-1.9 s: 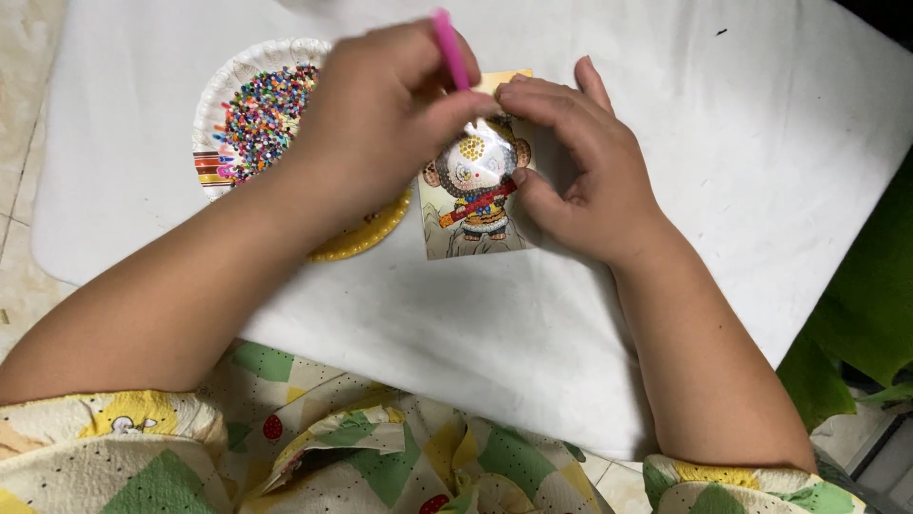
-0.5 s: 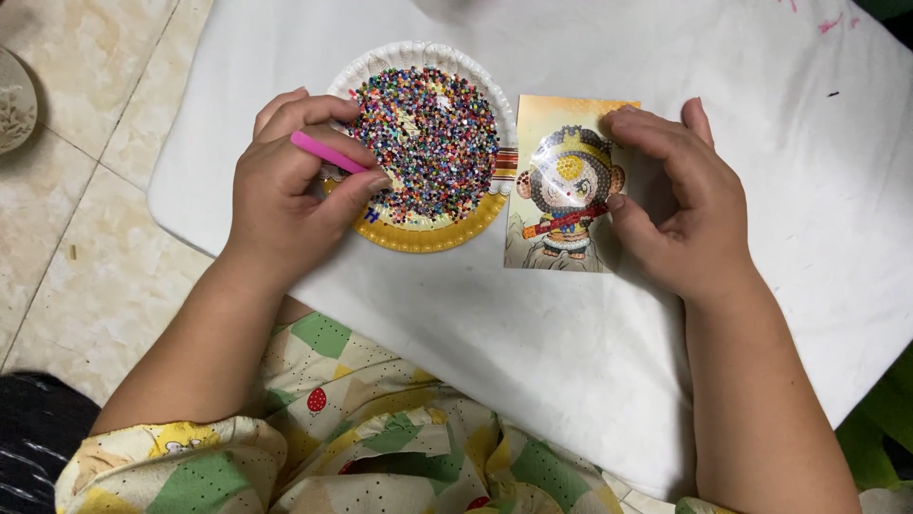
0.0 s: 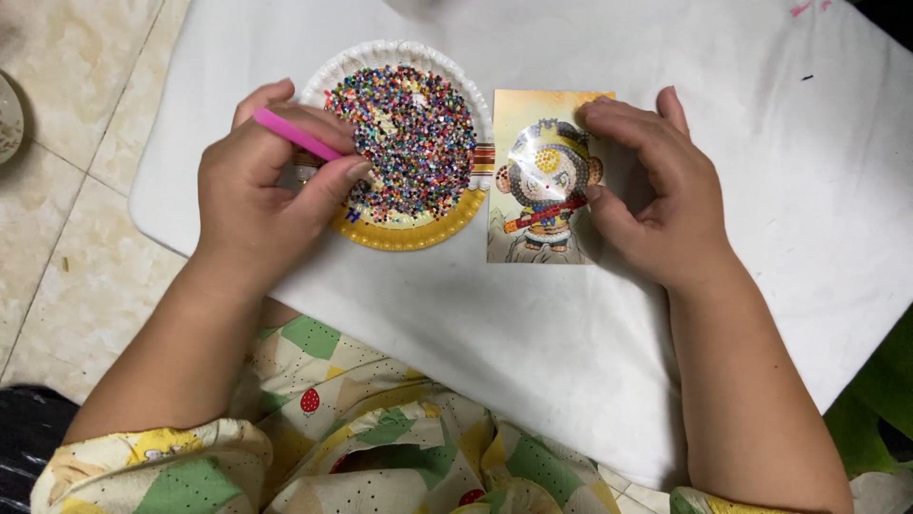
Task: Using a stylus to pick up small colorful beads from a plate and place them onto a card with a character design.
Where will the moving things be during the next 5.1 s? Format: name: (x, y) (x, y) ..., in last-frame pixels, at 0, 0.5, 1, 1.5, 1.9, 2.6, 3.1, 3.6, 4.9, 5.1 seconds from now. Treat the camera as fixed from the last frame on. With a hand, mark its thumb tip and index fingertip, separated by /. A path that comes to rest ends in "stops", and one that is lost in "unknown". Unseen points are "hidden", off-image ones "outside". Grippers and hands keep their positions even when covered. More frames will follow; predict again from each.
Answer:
pink stylus pen: (308, 141) (310, 155) (285, 134) (269, 139) (248, 100) (284, 113) (284, 115) (282, 118) (264, 110) (303, 103)
left hand: (367, 166)/(344, 151) (362, 170)/(342, 158) (325, 136)/(325, 138) (304, 137)/(320, 148) (273, 92)/(286, 109) (311, 108)/(322, 128) (308, 109)/(315, 124) (309, 112)/(318, 131) (298, 103)/(303, 110) (339, 105)/(340, 96)

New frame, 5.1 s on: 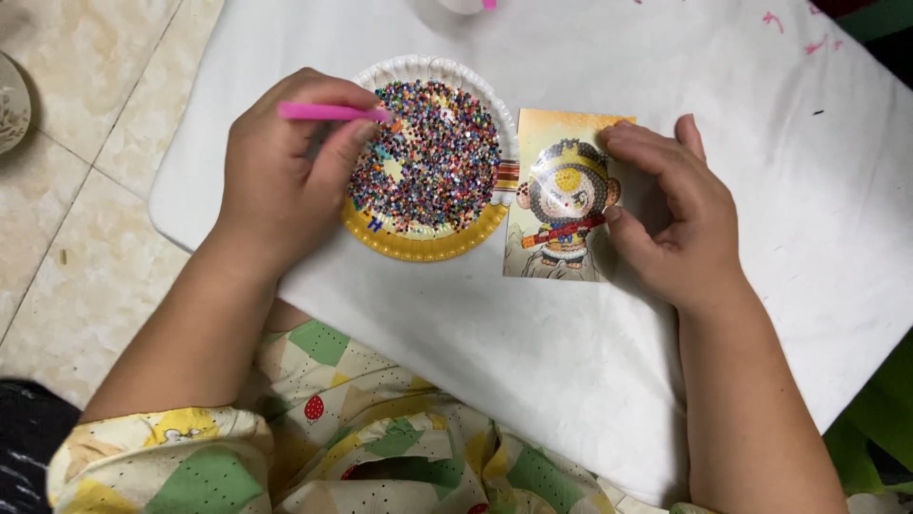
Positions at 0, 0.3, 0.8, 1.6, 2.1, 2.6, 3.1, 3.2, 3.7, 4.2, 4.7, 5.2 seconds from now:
pink stylus pen: (337, 113) (426, 100) (450, 108) (442, 66) (452, 86) (438, 74) (439, 80) (444, 82) (442, 82) (442, 80) (517, 103) (590, 130)
left hand: (372, 117)/(372, 108) (434, 140)/(416, 141) (454, 141)/(441, 128) (468, 96)/(458, 93) (473, 106)/(463, 100) (465, 92)/(457, 88) (463, 103)/(456, 95) (467, 106)/(461, 97) (464, 103)/(460, 96) (465, 103)/(458, 96) (543, 134)/(535, 127) (595, 162)/(584, 162)

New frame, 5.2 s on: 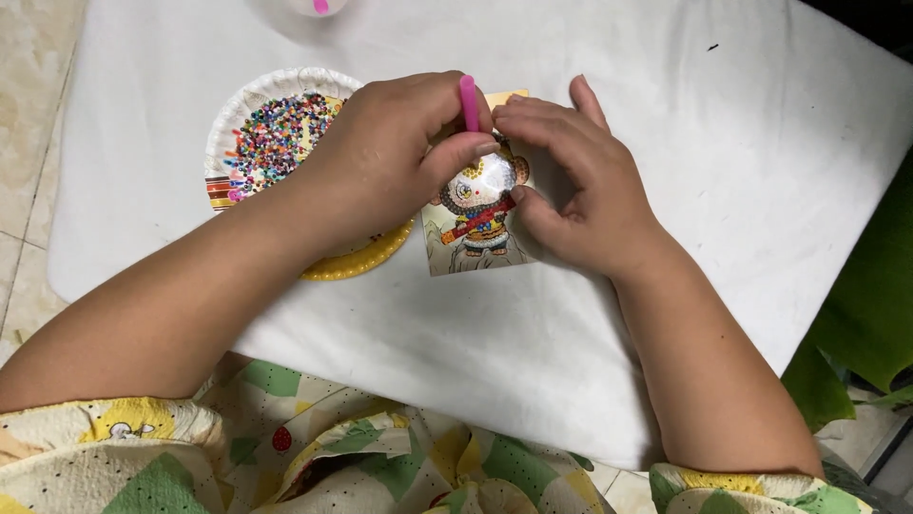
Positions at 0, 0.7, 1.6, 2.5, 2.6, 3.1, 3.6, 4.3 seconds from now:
pink stylus pen: (471, 111) (357, 15) outside outside outside outside outside outside
left hand: (485, 143)/(473, 146) (394, 28)/(385, 30) outside outside outside outside outside/(328, 2) (330, 2)/(332, 1)
right hand: (527, 193)/(499, 129) (528, 197)/(492, 139) (475, 234)/(468, 169) (476, 241)/(468, 167) (474, 242)/(466, 172) (477, 240)/(477, 170) (481, 240)/(475, 180) (482, 234)/(480, 185)

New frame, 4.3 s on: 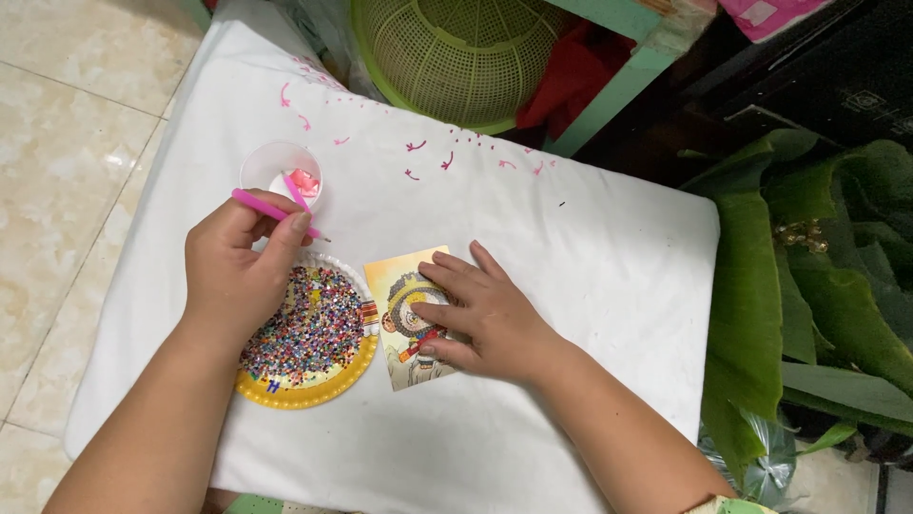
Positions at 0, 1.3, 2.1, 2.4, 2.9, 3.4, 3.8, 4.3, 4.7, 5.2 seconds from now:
pink stylus pen: (278, 214) (279, 215) (279, 216) (277, 220) (280, 218) (248, 208) (197, 216) (240, 297) (304, 341) (251, 312)
left hand: (299, 217)/(300, 216) (297, 217)/(300, 216) (298, 218)/(300, 217) (297, 221)/(299, 219) (299, 217)/(298, 218) (273, 206)/(270, 207) (192, 191)/(207, 209) (265, 298)/(263, 294) (320, 346)/(320, 357) (277, 316)/(290, 317)
right hand: (419, 349)/(415, 312) (419, 347)/(417, 279) (421, 337)/(421, 293) (423, 334)/(422, 294) (428, 331)/(418, 296) (419, 351)/(407, 304) (414, 373)/(397, 318) (412, 357)/(412, 301) (433, 314)/(429, 270) (432, 313)/(429, 274)

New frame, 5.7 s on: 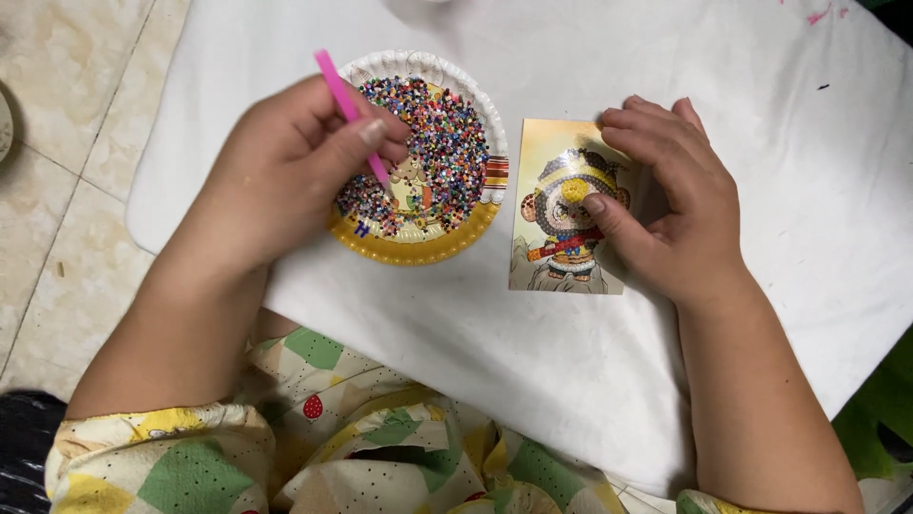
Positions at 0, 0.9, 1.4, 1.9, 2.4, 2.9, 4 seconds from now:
pink stylus pen: (357, 126) (377, 144) (368, 133) (541, 109) (541, 109) (495, 65) (382, 154)
left hand: (382, 130)/(396, 132) (411, 154)/(403, 150) (408, 138)/(405, 133) (562, 134)/(552, 134) (563, 140)/(548, 136) (521, 74)/(514, 84) (418, 166)/(409, 157)
right hand: (591, 196)/(607, 139) (590, 196)/(607, 141) (608, 185)/(609, 141) (629, 187)/(606, 139) stops

